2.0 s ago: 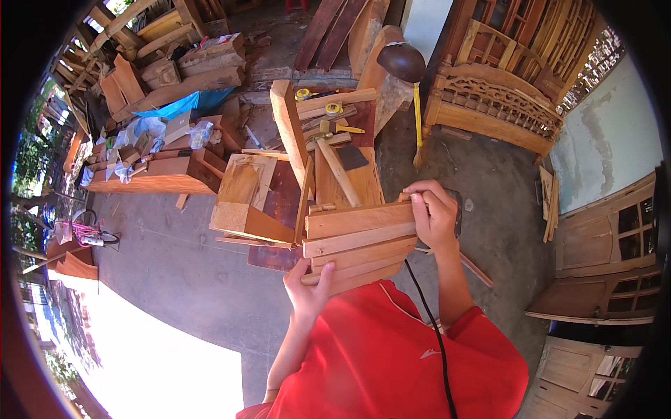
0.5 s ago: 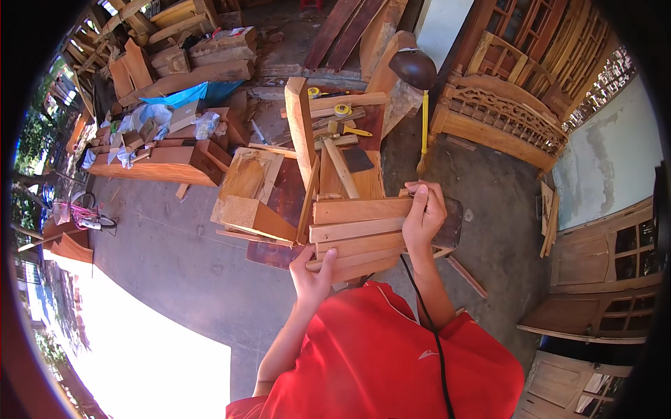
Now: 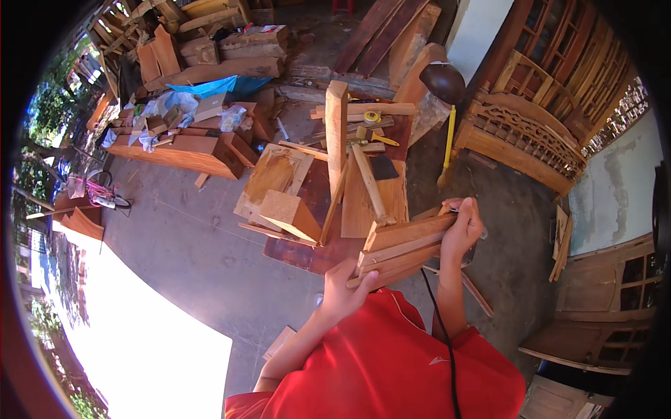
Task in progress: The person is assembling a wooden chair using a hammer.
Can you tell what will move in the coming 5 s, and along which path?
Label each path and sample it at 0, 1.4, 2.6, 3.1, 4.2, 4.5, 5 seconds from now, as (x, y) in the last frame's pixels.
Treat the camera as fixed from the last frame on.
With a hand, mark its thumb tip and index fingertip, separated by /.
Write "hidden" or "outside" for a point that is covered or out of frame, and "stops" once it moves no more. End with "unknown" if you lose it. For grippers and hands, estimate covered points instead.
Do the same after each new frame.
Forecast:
bundle of wooden slats: (404, 249) (395, 253) (395, 249) (392, 248) (390, 247) (392, 246) (384, 247)
left hand: (373, 273)/(360, 265) (375, 263)/(368, 254) (377, 260)/(371, 251) (370, 251)/(365, 246) (365, 257)/(360, 252) (369, 258)/(362, 254) (364, 248)/(362, 249)
right hand: (466, 198)/(449, 207) (464, 205)/(448, 203) (463, 203)/(447, 195) (461, 196)/(450, 185) (456, 200)/(447, 186) (455, 199)/(447, 188) (452, 200)/(440, 210)

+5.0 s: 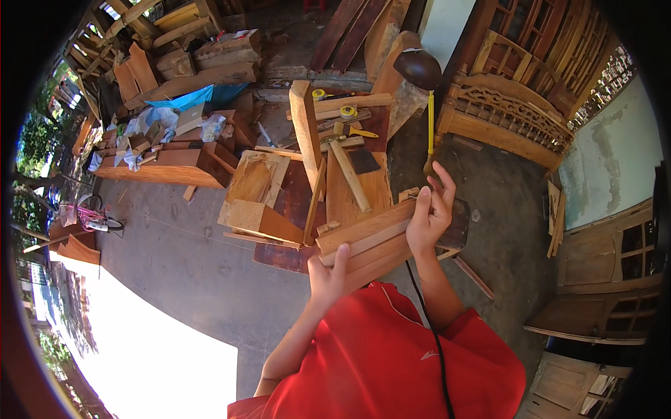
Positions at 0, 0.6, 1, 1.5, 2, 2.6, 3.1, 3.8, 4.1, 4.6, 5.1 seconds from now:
bundle of wooden slats: (367, 241) (384, 234) (379, 236) (372, 232) (380, 233) (375, 235) (379, 229) (375, 230) (369, 228) (358, 244) (341, 264)
left hand: (346, 245)/(346, 246) (358, 245)/(357, 247) (358, 239)/(357, 246) (350, 230)/(351, 235) (360, 240)/(359, 244) (356, 231)/(360, 241) (360, 239)/(359, 239) (356, 234)/(357, 238) (355, 248)/(347, 239) (348, 260)/(336, 255) (336, 280)/(324, 274)
right hand: (431, 186)/(421, 197) (442, 178)/(425, 182) (440, 178)/(425, 183) (425, 176)/(418, 189) (435, 174)/(423, 184) (430, 179)/(420, 186) (430, 172)/(420, 182) (416, 166)/(411, 179) (406, 176)/(398, 181) (388, 210)/(383, 213) (348, 202)/(365, 188)

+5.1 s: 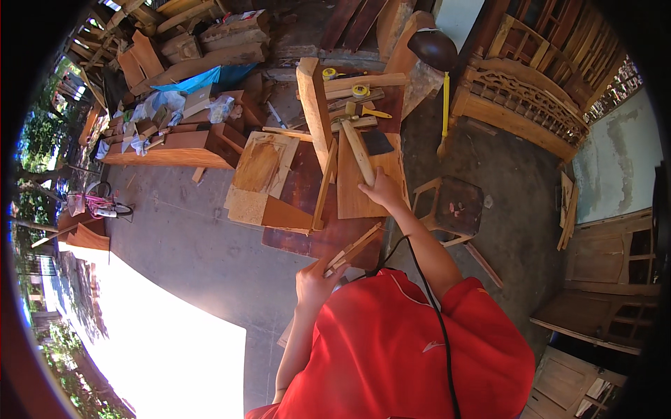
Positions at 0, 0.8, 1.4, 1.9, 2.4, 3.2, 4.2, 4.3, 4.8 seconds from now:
bundle of wooden slats: (352, 249) (358, 252) (337, 272) (340, 274) (342, 267) (340, 270) (343, 267) (343, 267) hidden
claw hammer with wooden handle: (359, 153) (409, 168) (416, 269) (380, 286) (367, 280) (370, 272) (372, 268) stops
left hand: (347, 266)/(335, 259) (355, 260)/(343, 251) (326, 260)/(318, 257) (326, 261)/(318, 257) (331, 255)/(307, 250) (366, 301)/(355, 251) unknown
right hand: (362, 184)/(379, 171) (406, 202)/(394, 190) (414, 266)/(417, 261) (391, 285)/(399, 278) (378, 279)/(387, 270) (383, 272)/(392, 263) (389, 269)/(398, 256) (391, 269)/(400, 256) (394, 270)/(403, 260)

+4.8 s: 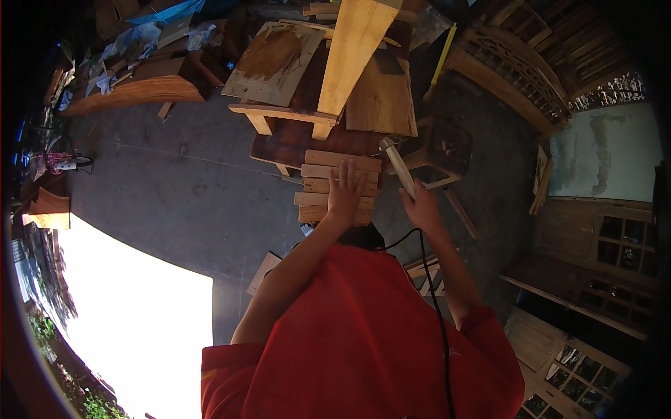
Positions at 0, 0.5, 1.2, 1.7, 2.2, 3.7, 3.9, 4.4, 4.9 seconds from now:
claw hammer with wooden handle: (403, 175) (416, 163) (414, 168) (403, 177) (403, 185) (383, 140) (382, 136) (378, 123) (350, 110)
right hand: (402, 189)/(410, 180) (406, 180)/(414, 176) (405, 185)/(412, 178) (405, 188)/(412, 181) (401, 198)/(408, 192) (370, 151)/(377, 146) (371, 149)/(378, 142) (368, 113)/(368, 113) (342, 103)/(360, 108)

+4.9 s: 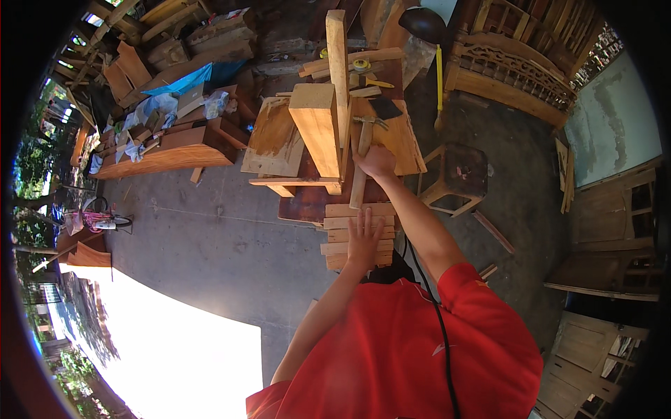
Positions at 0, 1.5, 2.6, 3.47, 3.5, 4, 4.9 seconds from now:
bundle of wooden slats: (359, 237) (359, 235) (359, 234) (359, 233) (360, 233) (358, 237) (362, 221)
claw hammer with wooden handle: (362, 160) (362, 160) (362, 160) (363, 159) (364, 158) (366, 161) (418, 175)
left hand: (372, 260)/(381, 217) (374, 258)/(382, 220) (373, 262)/(381, 219) (374, 261)/(382, 216) (374, 262)/(382, 216) (372, 265)/(381, 219) (378, 242)/(376, 206)
right hand: (353, 155)/(371, 156) (372, 204)/(383, 205) (381, 195)/(386, 201) (360, 146)/(367, 148) (361, 147)/(370, 146) (356, 174)/(375, 157) (417, 188)/(416, 185)

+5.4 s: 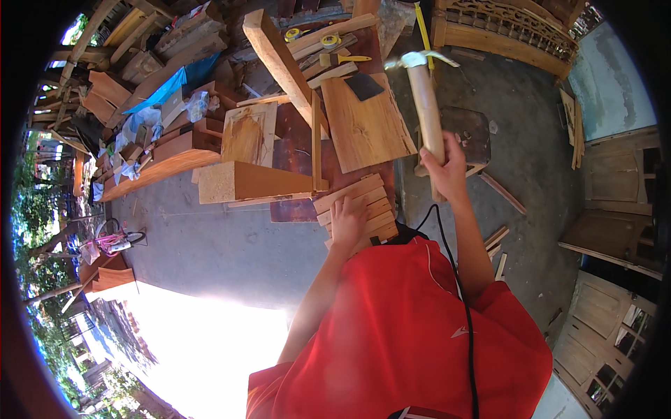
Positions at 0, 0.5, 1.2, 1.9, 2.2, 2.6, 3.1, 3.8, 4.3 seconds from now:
claw hammer with wooden handle: (428, 119) (450, 173) (424, 220) (415, 222) (407, 217) (418, 232) (418, 227) (432, 243) (420, 235)
right hand: (421, 148)/(425, 137) (438, 182)/(438, 182) (416, 229)/(421, 233) (407, 231)/(415, 233) (404, 225)/(410, 231) (412, 237)/(419, 242) (409, 237)/(417, 236) (424, 238)/(425, 245) (407, 231)/(408, 233)

